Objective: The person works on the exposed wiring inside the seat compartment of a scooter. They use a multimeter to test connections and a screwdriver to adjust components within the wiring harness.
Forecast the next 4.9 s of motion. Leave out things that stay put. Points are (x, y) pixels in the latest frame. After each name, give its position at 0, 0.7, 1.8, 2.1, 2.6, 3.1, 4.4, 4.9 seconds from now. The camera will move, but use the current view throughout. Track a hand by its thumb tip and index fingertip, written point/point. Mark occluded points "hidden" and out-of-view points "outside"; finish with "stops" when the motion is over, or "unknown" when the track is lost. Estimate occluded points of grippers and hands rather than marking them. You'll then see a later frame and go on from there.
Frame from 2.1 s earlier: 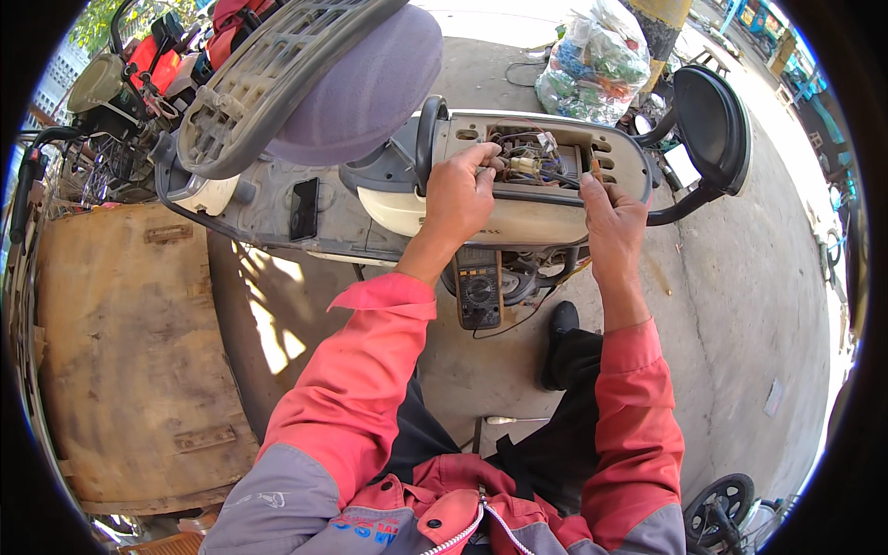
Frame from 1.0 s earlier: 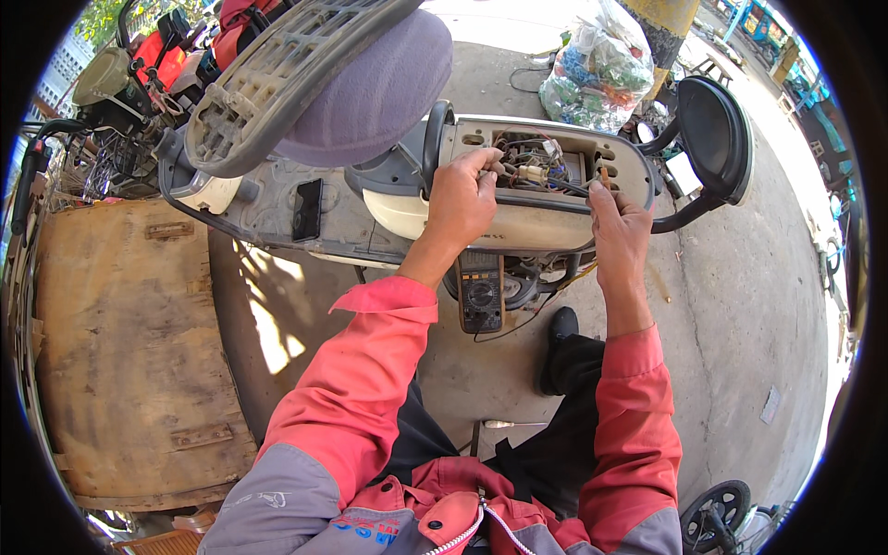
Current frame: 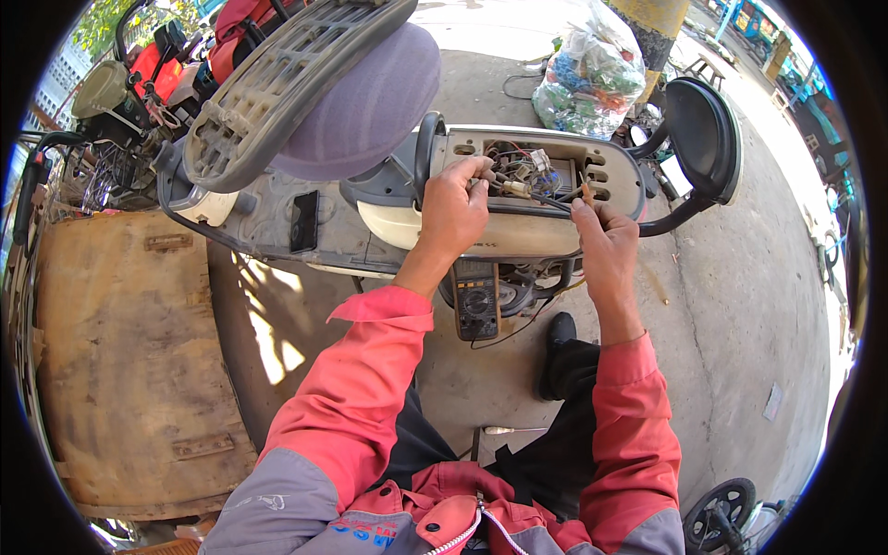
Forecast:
black multimeter test probe: (556, 204) (550, 216) (532, 225) (531, 224) (530, 224) (529, 226) (577, 221) (576, 213)
orange multimeter test probe: (587, 196) (575, 211) (558, 230) (558, 229) (558, 229) (556, 226) (609, 231) (604, 220)
left hand: (482, 183)/(487, 163) (484, 185)/(494, 165) (483, 191)/(498, 182) (485, 202)/(500, 191) (503, 217)/(509, 197) (501, 218)/(509, 202) (502, 217)/(500, 201) (499, 208)/(486, 196)
right hand: (578, 203)/(574, 223) (567, 216)/(569, 234) (551, 236)/(554, 247) (552, 235)/(555, 246) (550, 233)/(556, 246) (545, 234)/(550, 252) (594, 232)/(597, 258) (592, 223)/(594, 249)

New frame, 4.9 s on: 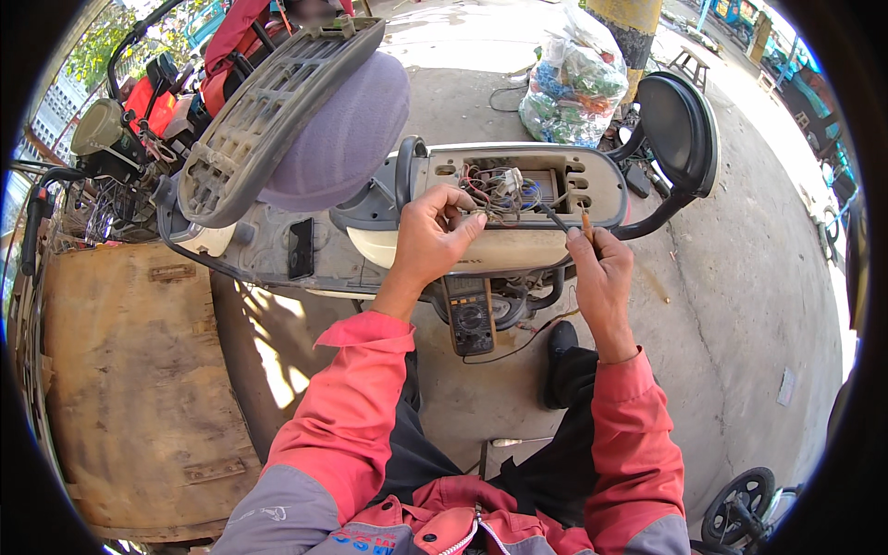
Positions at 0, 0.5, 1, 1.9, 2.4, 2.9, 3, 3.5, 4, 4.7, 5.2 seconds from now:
black multimeter test probe: (558, 222) (557, 216) (553, 218) (536, 221) (527, 216) (526, 213) (525, 214) (527, 210) (526, 211) (535, 210) (556, 199)
orange multimeter test probe: (587, 226) (585, 220) (579, 222) (563, 227) (555, 224) (552, 219) (553, 218) (557, 214) (556, 214) (565, 213) (565, 197)
wiring harness with white connectors: (490, 190) (506, 193) (510, 189) (510, 193) (508, 191) (505, 191) stops
left hand: (482, 224)/(468, 214) (516, 208)/(505, 191) (515, 200)/(506, 177) (495, 208)/(509, 183) (497, 207)/(504, 182) (490, 189)/(495, 181) (489, 188)/(492, 181) (491, 186)/(492, 181) (488, 187)/(490, 182) (491, 200)/(492, 164) (505, 207)/(496, 165)
right hand: (574, 231)/(579, 257) (571, 224)/(573, 248) (567, 226)/(573, 253) (550, 229)/(560, 255) (542, 226)/(544, 241) (540, 220)/(544, 233) (541, 220)/(547, 234) (544, 216)/(549, 230) (543, 217)/(545, 227) (550, 214)/(556, 233) (536, 208)/(549, 214)

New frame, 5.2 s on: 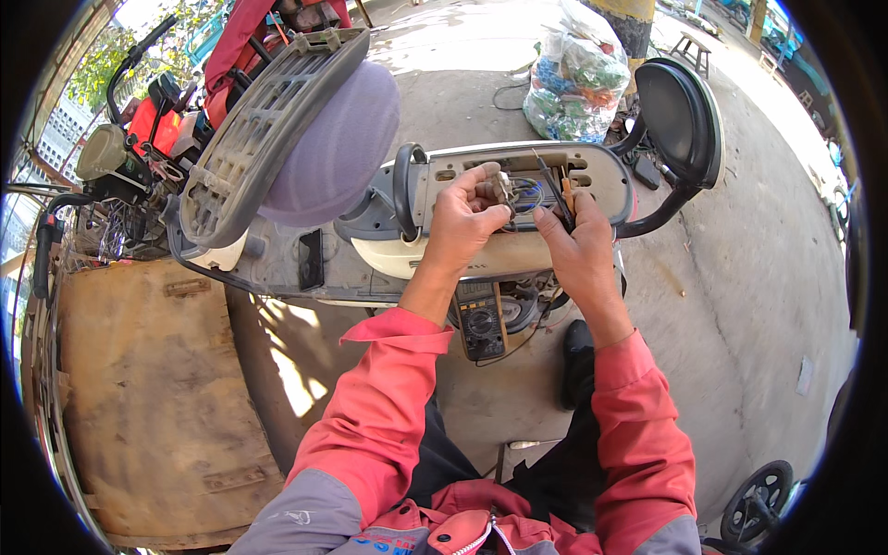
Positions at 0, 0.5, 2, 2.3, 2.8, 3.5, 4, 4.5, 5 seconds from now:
black multimeter test probe: (559, 198) (538, 195) (539, 182) (540, 183) (541, 179) (538, 181) (542, 182) (565, 217) (539, 225)
orange multimeter test probe: (569, 196) (555, 197) (554, 190) (555, 189) (557, 187) (551, 187) (555, 187) (581, 222) (555, 233)
left hand: (508, 209)/(498, 167) (514, 208)/(509, 170) (511, 185)/(511, 166) (512, 185)/(510, 167) (519, 189)/(513, 167) (512, 196)/(508, 171) stops
right hand: (539, 209)/(554, 214) (526, 212)/(538, 216) (532, 202)/(540, 206) (532, 200)/(542, 207) (529, 197)/(538, 202) (526, 196)/(539, 206) (529, 195)/(539, 204) (554, 225)/(566, 232) (542, 240)/(544, 258)

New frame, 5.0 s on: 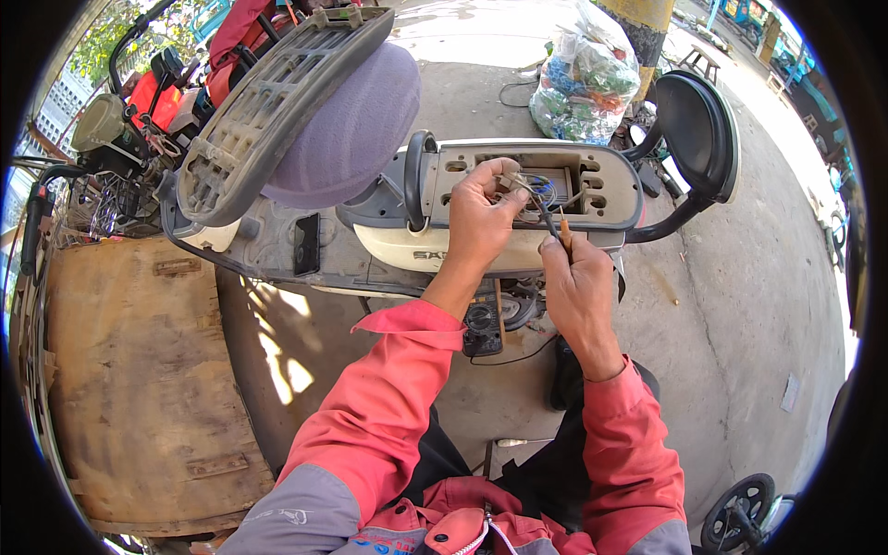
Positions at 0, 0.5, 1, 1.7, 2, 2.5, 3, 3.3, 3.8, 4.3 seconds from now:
orange multimeter test probe: (565, 233) (561, 230) (561, 227) (563, 224) (562, 225) (567, 227) (570, 226) (555, 220) (570, 216) (564, 212)
left hand: (525, 192)/(519, 168) (526, 195)/(521, 171) (528, 196)/(521, 175) (523, 194)/(519, 176) (526, 194)/(519, 177) (526, 195)/(519, 180) stops
right hand: (551, 239)/(551, 257) (547, 237)/(546, 253) (542, 233)/(535, 250) (540, 228)/(529, 244) (539, 226)/(523, 236) (543, 225)/(527, 228) (546, 223)/(528, 230) (534, 225)/(526, 234) (546, 222)/(530, 227) (542, 225)/(530, 207)

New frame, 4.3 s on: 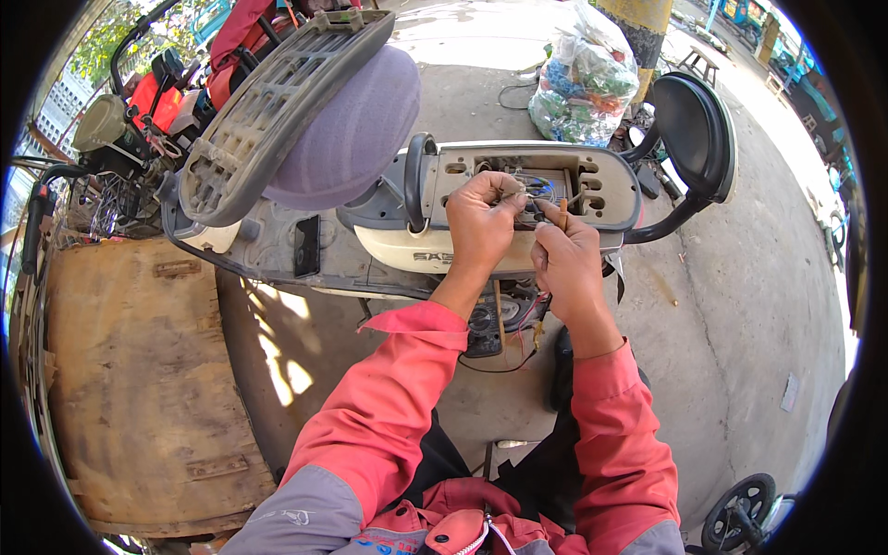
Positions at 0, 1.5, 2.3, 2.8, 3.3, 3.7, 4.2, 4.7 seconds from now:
left hand: (522, 196)/(518, 188) (518, 187)/(512, 178) (519, 183)/(512, 170) (518, 187)/(511, 175) (515, 185)/(509, 176) (512, 181)/(505, 170) (513, 183)/(506, 168) (515, 188)/(511, 174)

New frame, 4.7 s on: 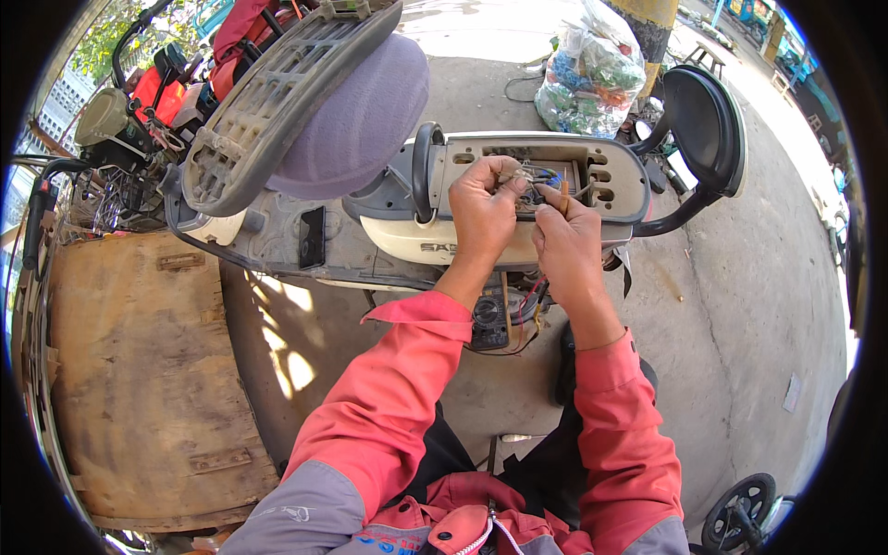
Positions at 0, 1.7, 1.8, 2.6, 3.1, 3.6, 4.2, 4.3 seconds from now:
black multimeter test probe: (537, 203) (529, 202) (529, 201) (533, 204) (528, 204) (520, 230) (505, 219) (502, 220)
orange multimeter test probe: (563, 197) (556, 194) (558, 194) (566, 197) (554, 190) (546, 190) (558, 187) (567, 186)
left hand: (522, 179)/(519, 165) (515, 172)/(522, 165) (515, 172)/(521, 166) (516, 175)/(521, 168) (520, 173)/(520, 162) (513, 169)/(516, 160) (501, 173)/(502, 159) (499, 173)/(499, 158)
right hand: (541, 207)/(527, 190) (530, 199)/(519, 181) (531, 198)/(521, 180) (540, 195)/(530, 181) (531, 195)/(516, 192) (524, 196)/(511, 186) (553, 189)/(533, 192) (564, 184)/(543, 187)

